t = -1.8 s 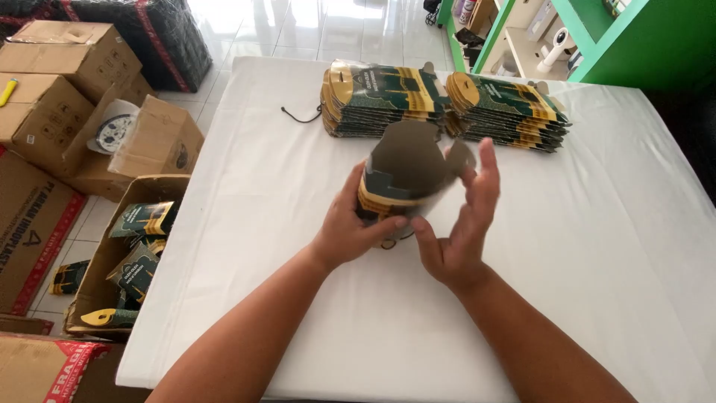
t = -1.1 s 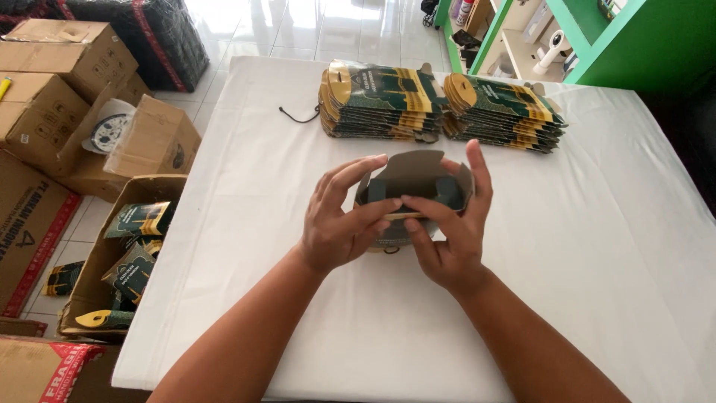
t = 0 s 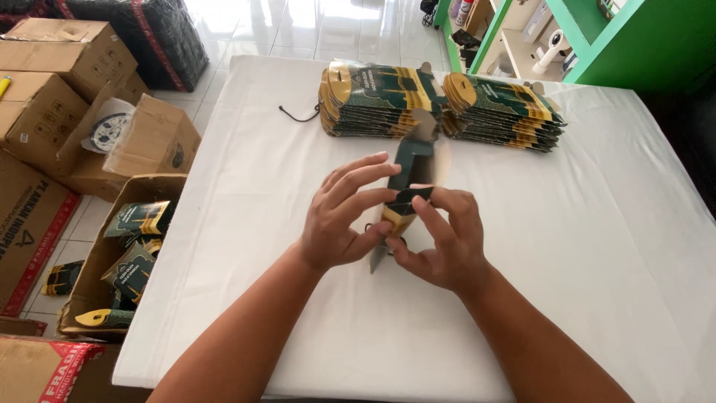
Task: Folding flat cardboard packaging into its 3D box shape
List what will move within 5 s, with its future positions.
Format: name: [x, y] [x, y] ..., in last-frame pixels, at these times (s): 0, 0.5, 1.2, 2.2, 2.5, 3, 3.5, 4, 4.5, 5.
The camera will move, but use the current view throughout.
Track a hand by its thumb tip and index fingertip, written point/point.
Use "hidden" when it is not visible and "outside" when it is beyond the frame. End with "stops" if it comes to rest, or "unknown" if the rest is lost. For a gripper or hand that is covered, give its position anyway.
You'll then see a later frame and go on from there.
green and gold cardboard gift box: [407, 193] [409, 192] [406, 186] [414, 179] [407, 187] [401, 181] [402, 175] [407, 192] [409, 198] [409, 197]
left hand: [396, 226]/[402, 195] [395, 228]/[391, 189] [398, 222]/[402, 208] [403, 228]/[415, 203] [390, 233]/[391, 216] [394, 232]/[392, 213] [394, 207]/[379, 186] [394, 208]/[393, 198] [398, 219]/[375, 213] [398, 217]/[376, 213]
right hand: [387, 240]/[413, 203] [395, 235]/[412, 208] [402, 223]/[415, 211] [413, 211]/[405, 206] [413, 225]/[418, 219] [400, 231]/[403, 220] [407, 255]/[400, 214] [406, 204]/[409, 197] [409, 203]/[421, 208] [414, 198]/[423, 212]

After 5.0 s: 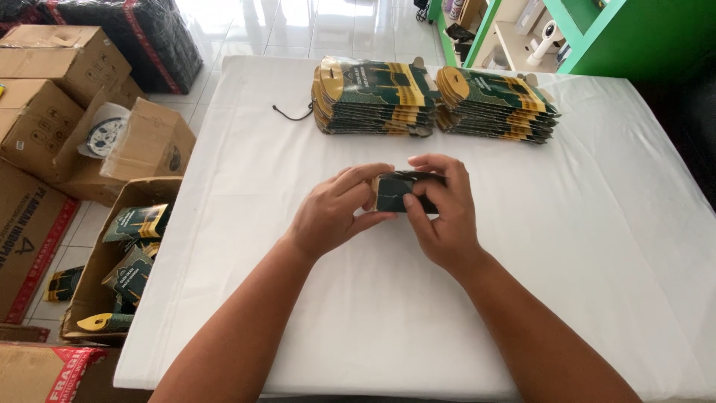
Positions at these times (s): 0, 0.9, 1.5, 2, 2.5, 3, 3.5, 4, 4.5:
green and gold cardboard gift box: [402, 193] [388, 189] [374, 180] [385, 169] [380, 171] [390, 187] [400, 198] [400, 197] [392, 183]
left hand: [392, 213]/[369, 209] [391, 206]/[396, 186] [378, 194]/[375, 188] [378, 205]/[369, 159] [358, 177]/[321, 128] [405, 230]/[387, 171] [396, 239]/[398, 199] [394, 235]/[392, 192] [402, 214]/[380, 171]
right hand: [406, 193]/[415, 207] [397, 198]/[396, 184] [391, 205]/[392, 187] [414, 187]/[415, 167] [404, 197]/[431, 155] [393, 269]/[402, 185] [432, 222]/[418, 180] [405, 200]/[420, 178] [378, 246]/[417, 154]

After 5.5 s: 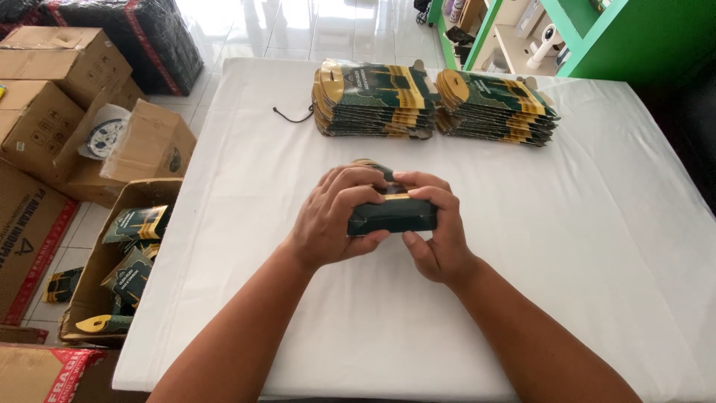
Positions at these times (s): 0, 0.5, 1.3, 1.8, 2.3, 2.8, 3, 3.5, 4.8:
green and gold cardboard gift box: [390, 207] [400, 197] [386, 181] [385, 191] [389, 200] [387, 190] [388, 190] [387, 188] [397, 206]
left hand: [392, 239]/[381, 196] [385, 207]/[386, 170] [401, 217]/[361, 144] [387, 212]/[364, 147] [401, 228]/[379, 157] [376, 200]/[375, 189] [373, 197]/[367, 180] [364, 194]/[359, 174] [381, 190]/[386, 156]
right hand: [404, 230]/[414, 193] [407, 212]/[437, 173] [403, 199]/[424, 151] [463, 180]/[451, 173] [430, 229]/[405, 172] [407, 201]/[405, 179] [409, 198]/[413, 175] [416, 194]/[419, 168] [406, 192]/[424, 192]

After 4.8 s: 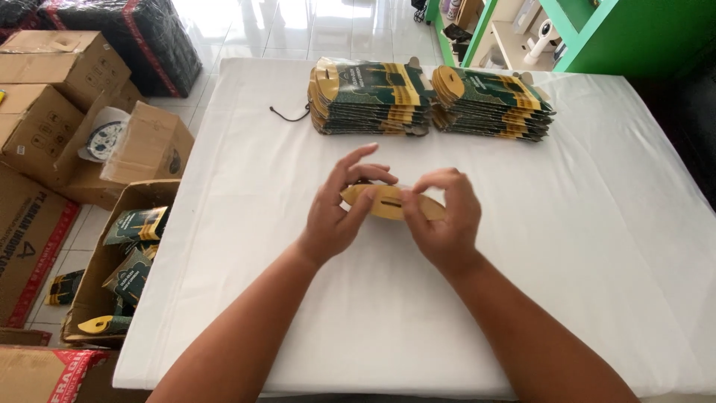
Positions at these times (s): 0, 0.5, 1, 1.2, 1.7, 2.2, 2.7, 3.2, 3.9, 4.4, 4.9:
green and gold cardboard gift box: [390, 203] [396, 205] [409, 194] [376, 185] [44, 212] hidden hidden hidden hidden hidden hidden
green and gold cardboard gift box: [491, 87] [491, 87] [491, 87] [491, 87] [491, 87] [491, 87] [491, 87] [486, 91] [390, 159] [388, 164] [376, 167]
left hand: [374, 187]/[379, 153] [359, 190]/[386, 195] [381, 213]/[377, 172] [348, 209]/[342, 178] [28, 240]/outside [140, 158]/[140, 150] [370, 205]/[372, 182] [367, 205]/[366, 187] [290, 148]/[335, 168] [379, 191]/[363, 157] [402, 235]/[357, 140]
right hand: [400, 189]/[417, 188] [433, 189]/[408, 191] [447, 176]/[436, 178] [407, 220]/[406, 158] [368, 243]/[359, 211] [369, 243]/[361, 217] [446, 160]/[452, 157] [502, 124]/[498, 109] [419, 157]/[411, 168] [410, 175]/[418, 139] [395, 205]/[369, 152]

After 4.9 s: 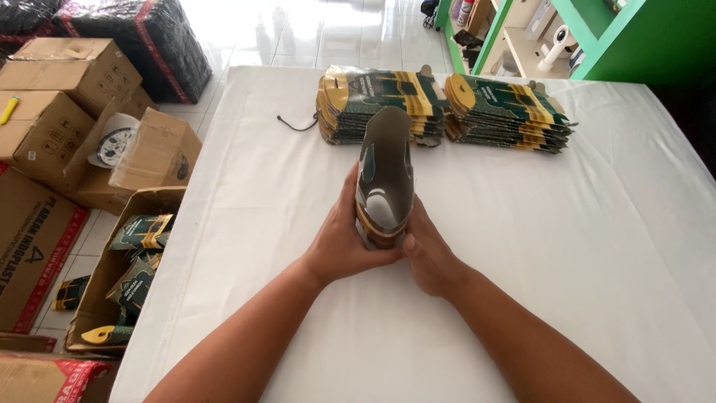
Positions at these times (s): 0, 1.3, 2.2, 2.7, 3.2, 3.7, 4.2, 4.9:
green and gold cardboard gift box: [385, 185] [389, 213] [388, 204] [392, 202] [398, 203] [402, 202] [420, 191] [399, 195]
left hand: [411, 256]/[365, 155] [365, 224]/[372, 207] [391, 246]/[400, 212] [385, 235]/[375, 192] [396, 244]/[400, 230] [384, 266]/[397, 219] [384, 223]/[394, 184] [387, 233]/[385, 215]
right hand: [405, 228]/[377, 169] [422, 222]/[427, 202] [395, 269]/[416, 226] [400, 232]/[398, 213] [406, 239]/[407, 225] [403, 264]/[426, 228] [440, 193]/[443, 181] [406, 230]/[410, 218]

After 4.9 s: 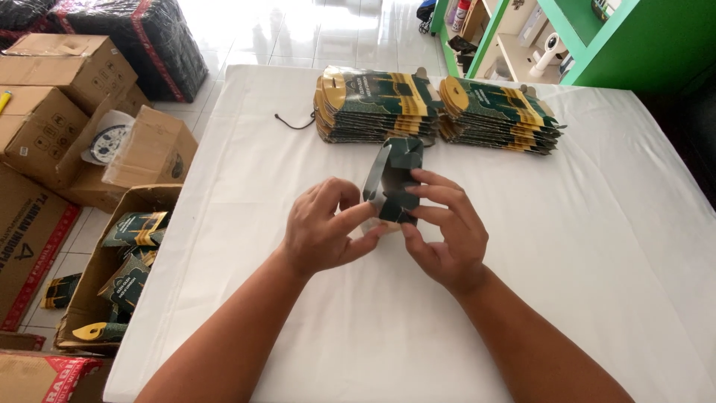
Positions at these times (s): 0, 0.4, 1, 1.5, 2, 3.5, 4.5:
green and gold cardboard gift box: [395, 184] [387, 181] [387, 179] [397, 185] [400, 198] [381, 195] [374, 186]
left hand: [383, 227]/[380, 209] [381, 224]/[376, 214] [383, 229]/[380, 220] [371, 208]/[367, 187] [386, 223]/[369, 213] [389, 213]/[385, 188] [381, 202]/[368, 188]
right hand: [401, 223]/[405, 211] [397, 221]/[401, 221] [391, 225]/[390, 216] [432, 218]/[441, 178] [401, 200]/[409, 203] [395, 211]/[393, 181] [394, 208]/[393, 185]

